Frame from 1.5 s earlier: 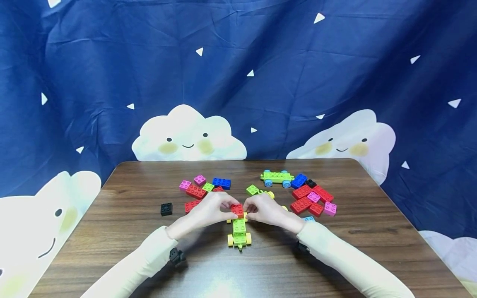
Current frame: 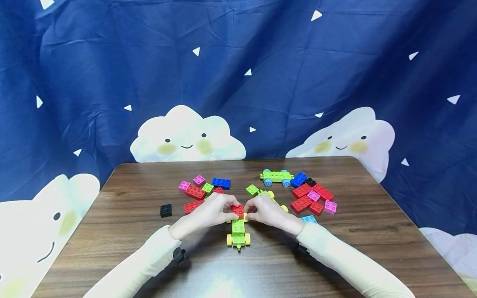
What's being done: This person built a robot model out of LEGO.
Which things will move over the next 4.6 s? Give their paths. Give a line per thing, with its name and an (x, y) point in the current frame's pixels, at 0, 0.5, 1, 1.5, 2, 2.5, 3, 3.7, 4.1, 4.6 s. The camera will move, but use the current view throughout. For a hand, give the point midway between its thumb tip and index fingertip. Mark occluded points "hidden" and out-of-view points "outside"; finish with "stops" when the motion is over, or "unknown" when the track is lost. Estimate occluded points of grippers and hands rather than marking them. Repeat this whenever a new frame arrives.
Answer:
green yellow-wheeled car base: (271, 199) (271, 199) (271, 199) (271, 199) (271, 199) (271, 199) (271, 199) (272, 207) stops
right hand: (250, 216) (250, 215) (250, 216) (250, 216) (251, 216) (251, 216) (260, 202) (272, 195) stops

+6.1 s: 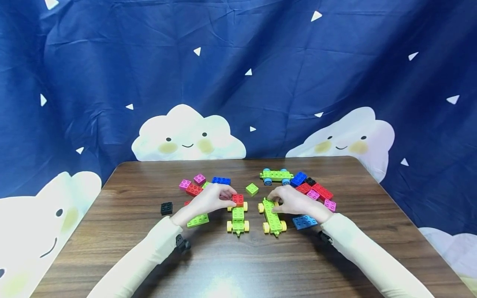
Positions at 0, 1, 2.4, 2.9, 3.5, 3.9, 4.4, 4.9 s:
small red square brick: (238, 199) (243, 192) (242, 186) stops
green yellow-wheeled car base with green brick: (238, 217) (244, 208) (243, 201) stops
left hand: (242, 200) (247, 192) (235, 189) (226, 195) (233, 196) (233, 198) stops

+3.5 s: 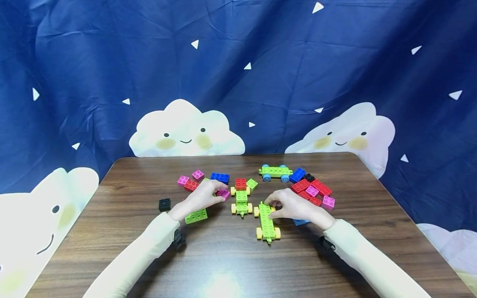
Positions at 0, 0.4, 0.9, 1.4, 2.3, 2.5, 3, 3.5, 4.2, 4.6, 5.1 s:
small pink square brick: (223, 195) (223, 195) (223, 196) (224, 198) (232, 198) (243, 204) (262, 213) (266, 212) stops
left hand: (232, 193) (232, 194) (232, 195) (231, 197) (238, 199) (249, 204) (267, 213) (271, 214) stops

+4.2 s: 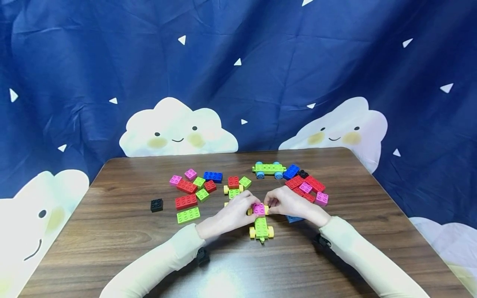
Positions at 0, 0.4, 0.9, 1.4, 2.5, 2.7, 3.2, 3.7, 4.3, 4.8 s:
left hand: (264, 211) (265, 211) (267, 211) (266, 210) (267, 211) (267, 210) (266, 210) (246, 203) (198, 214) (195, 217)

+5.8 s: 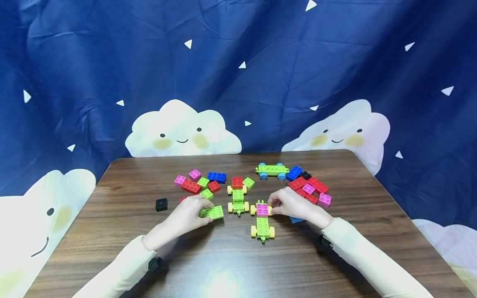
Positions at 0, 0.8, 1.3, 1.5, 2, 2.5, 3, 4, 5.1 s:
long lime green brick: (212, 214) (254, 211) (257, 208) (258, 208) (259, 209) (260, 210) stops
left hand: (219, 214) (261, 211) (266, 208) stops

